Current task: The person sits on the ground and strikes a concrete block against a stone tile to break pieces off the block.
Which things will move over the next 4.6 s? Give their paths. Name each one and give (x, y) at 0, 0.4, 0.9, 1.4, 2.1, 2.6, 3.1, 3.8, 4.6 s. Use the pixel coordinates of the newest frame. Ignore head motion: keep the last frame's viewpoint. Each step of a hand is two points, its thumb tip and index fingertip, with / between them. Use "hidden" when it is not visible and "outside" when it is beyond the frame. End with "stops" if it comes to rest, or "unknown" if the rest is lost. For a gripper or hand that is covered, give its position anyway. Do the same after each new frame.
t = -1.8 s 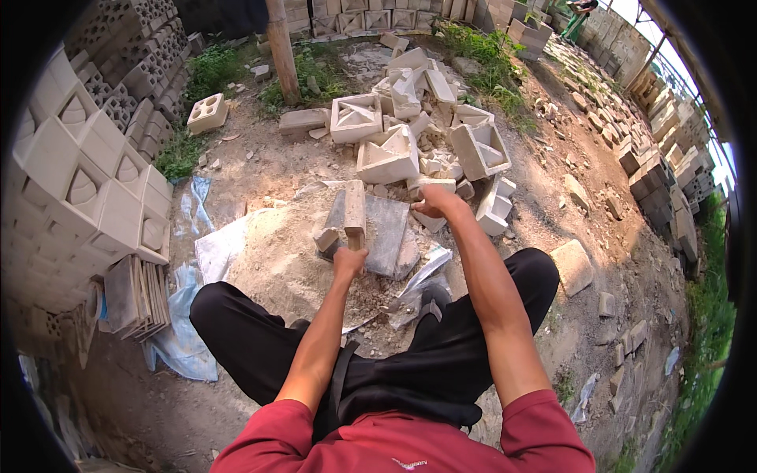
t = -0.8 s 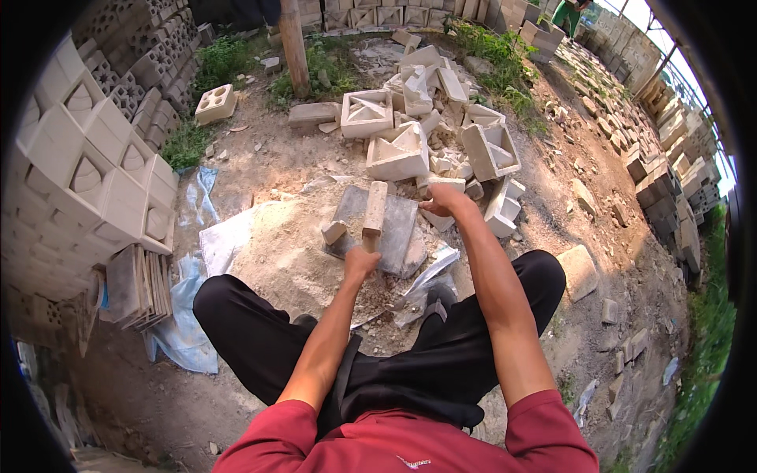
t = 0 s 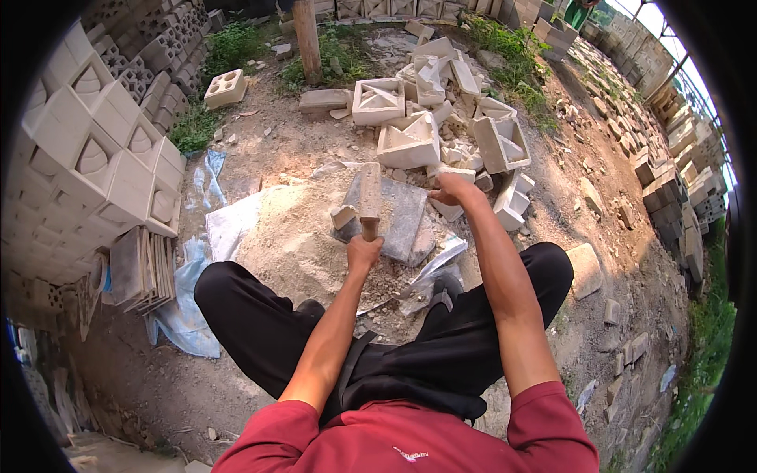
wooden block-headed mallet: (370, 196) (372, 200) (379, 216) (361, 201) (369, 201) (378, 207) (372, 199) (387, 208) (368, 198)

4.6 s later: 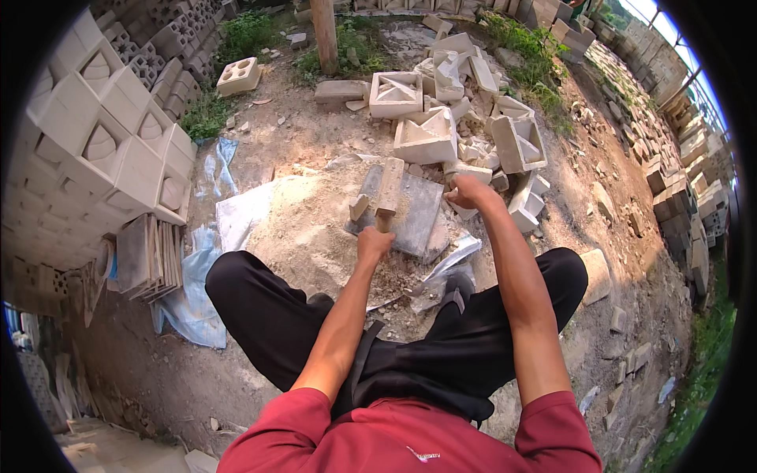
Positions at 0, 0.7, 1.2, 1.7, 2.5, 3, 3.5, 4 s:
wooden block-headed mallet: (389, 192) (385, 197) (388, 198) (404, 195) (388, 195) (381, 196) (379, 209) (396, 206)
small concrete chunk: (358, 207) (358, 207) (358, 207) (358, 207) (349, 197) (351, 216) (354, 222) hidden
left hand: (392, 234)/(379, 238) (338, 198)/(341, 211) (300, 143)/(294, 150) (335, 162)/(323, 162) (345, 199)/(342, 197) (345, 223)/(344, 218) (349, 226)/(347, 220) (352, 223)/(351, 218)
right hand: (448, 199)/(458, 192) (413, 233)/(420, 239) (374, 242)/(383, 247) (395, 229)/(398, 234) (388, 231)/(406, 228) (384, 235)/(401, 225) (386, 246)/(404, 236) (400, 239)/(402, 240)

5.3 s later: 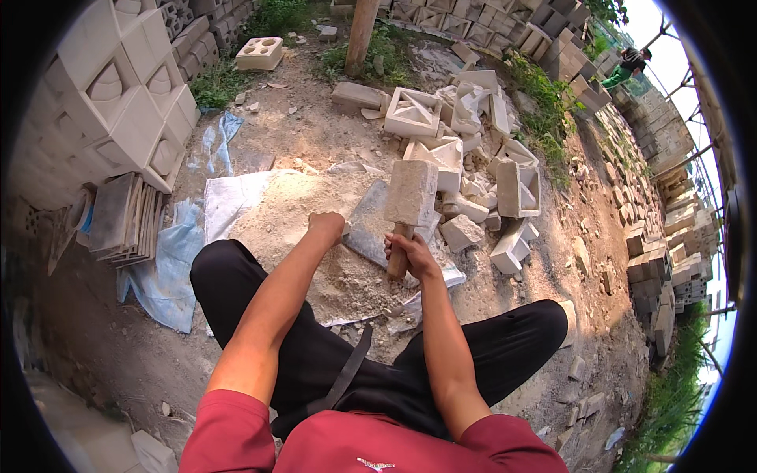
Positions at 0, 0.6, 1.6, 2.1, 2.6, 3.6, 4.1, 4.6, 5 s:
wooden block-headed mallet: (410, 200) (398, 216) (404, 222) (412, 221) (422, 213) (396, 217) (426, 202) (449, 167) (417, 170)
small concrete chunk: (347, 229) hidden hidden (351, 226) (342, 223) (322, 193) (318, 206) (340, 200) (332, 202)
gray square stone tile: (382, 226) (382, 226) (382, 226) (382, 226) (382, 226) (382, 226) (384, 222) (386, 222) (385, 243)
left hand: (334, 237)/(334, 231) (339, 233)/(340, 226) (344, 233)/(343, 227) (341, 236)/(342, 229) (330, 227)/(329, 224) (318, 201)/(311, 196) (309, 211)/(303, 207) (331, 208)/(327, 203) (323, 208)/(320, 204)
right hand: (390, 234)/(391, 238) (392, 245)/(403, 247) (400, 249)/(410, 251) (409, 254)/(418, 253) (412, 247)/(421, 248) (395, 250)/(404, 247) (413, 230)/(420, 228) (431, 204)/(445, 195) (427, 204)/(440, 191)

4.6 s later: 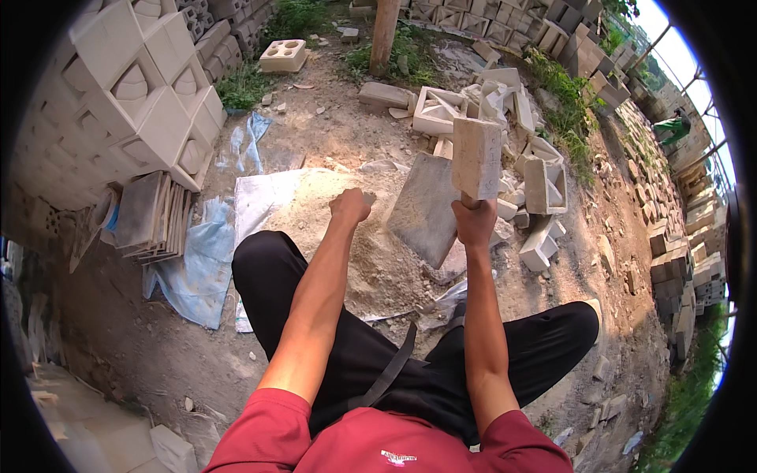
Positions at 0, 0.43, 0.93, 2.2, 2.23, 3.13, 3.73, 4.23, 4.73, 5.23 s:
wooden block-headed mallet: (475, 163) (446, 167) (456, 174) (469, 213) (467, 213) (431, 211) (433, 212) (438, 211) (429, 220) (429, 211)
small concrete chunk: (369, 199) (362, 200) (378, 201) (401, 217) (404, 219) (404, 231) stops
gray square stone tile: (426, 209) (429, 221) (437, 226) (421, 232) stops
left hand: (361, 206)/(356, 202) (353, 206)/(350, 202) (368, 206)/(363, 202) (387, 215)/(389, 210) (386, 219)/(388, 213) (391, 236)/(397, 223) stops
right hand: (459, 200)/(472, 191) (455, 200)/(468, 187) (462, 209)/(478, 197) (451, 239)/(456, 244) (445, 238)/(449, 244) (420, 249)/(434, 242) (426, 249)/(442, 242) (423, 252)/(437, 245) (424, 257)/(439, 245) (422, 249)/(438, 240)

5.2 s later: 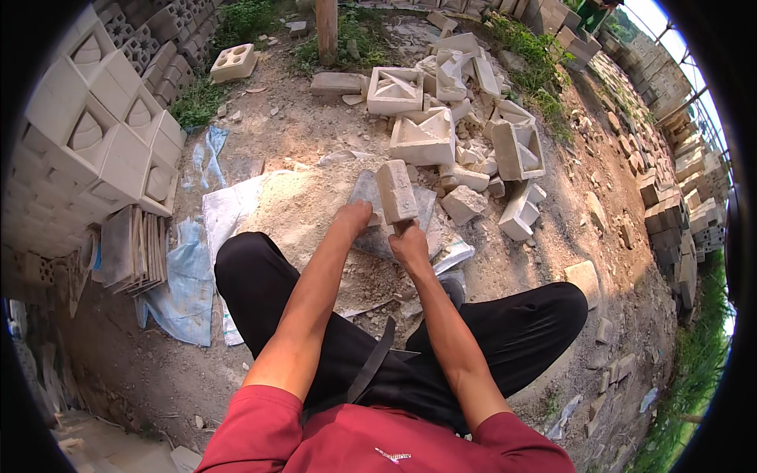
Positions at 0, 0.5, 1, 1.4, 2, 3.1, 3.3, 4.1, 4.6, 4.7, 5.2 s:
wooden block-headed mallet: (396, 195) (402, 201) (401, 196) (409, 184) (401, 184) (393, 202) (404, 182) (407, 203) (418, 199) (422, 204) (412, 205)
left hand: (364, 223)/(366, 212) (364, 225)/(368, 212) (365, 224)/(369, 210) (364, 222)/(368, 209) (363, 220)/(367, 210) (366, 213)/(367, 209) (366, 216)/(367, 211) (365, 218)/(367, 211) (359, 223)/(364, 211) (360, 226)/(366, 213) (359, 242)/(354, 225)
right hand: (395, 235)/(411, 223) (396, 239)/(414, 227) (397, 234)/(413, 221) (402, 224)/(419, 217) (398, 226)/(411, 219) (392, 243)/(403, 232) (395, 225)/(408, 217) (394, 237)/(407, 231) (405, 232)/(410, 242) stops

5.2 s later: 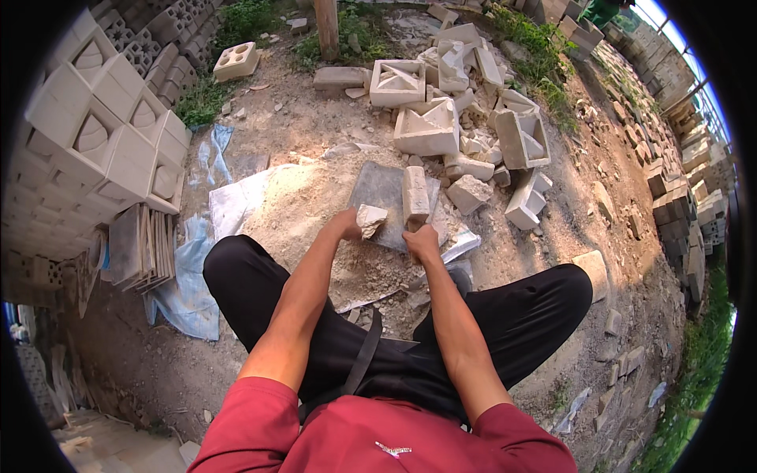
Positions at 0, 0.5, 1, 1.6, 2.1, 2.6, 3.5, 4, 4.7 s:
wooden block-headed mallet: (415, 196) (404, 189) (409, 185) (400, 195) (405, 182) (411, 176) (400, 199) stops
right hand: (407, 232)/(418, 236) (393, 229)/(408, 220) (397, 223)/(410, 216) (394, 231)/(408, 222) (392, 223)/(406, 218) (396, 218)/(407, 212) (396, 236)/(407, 228) (392, 230)/(405, 220) (396, 235)/(407, 229)

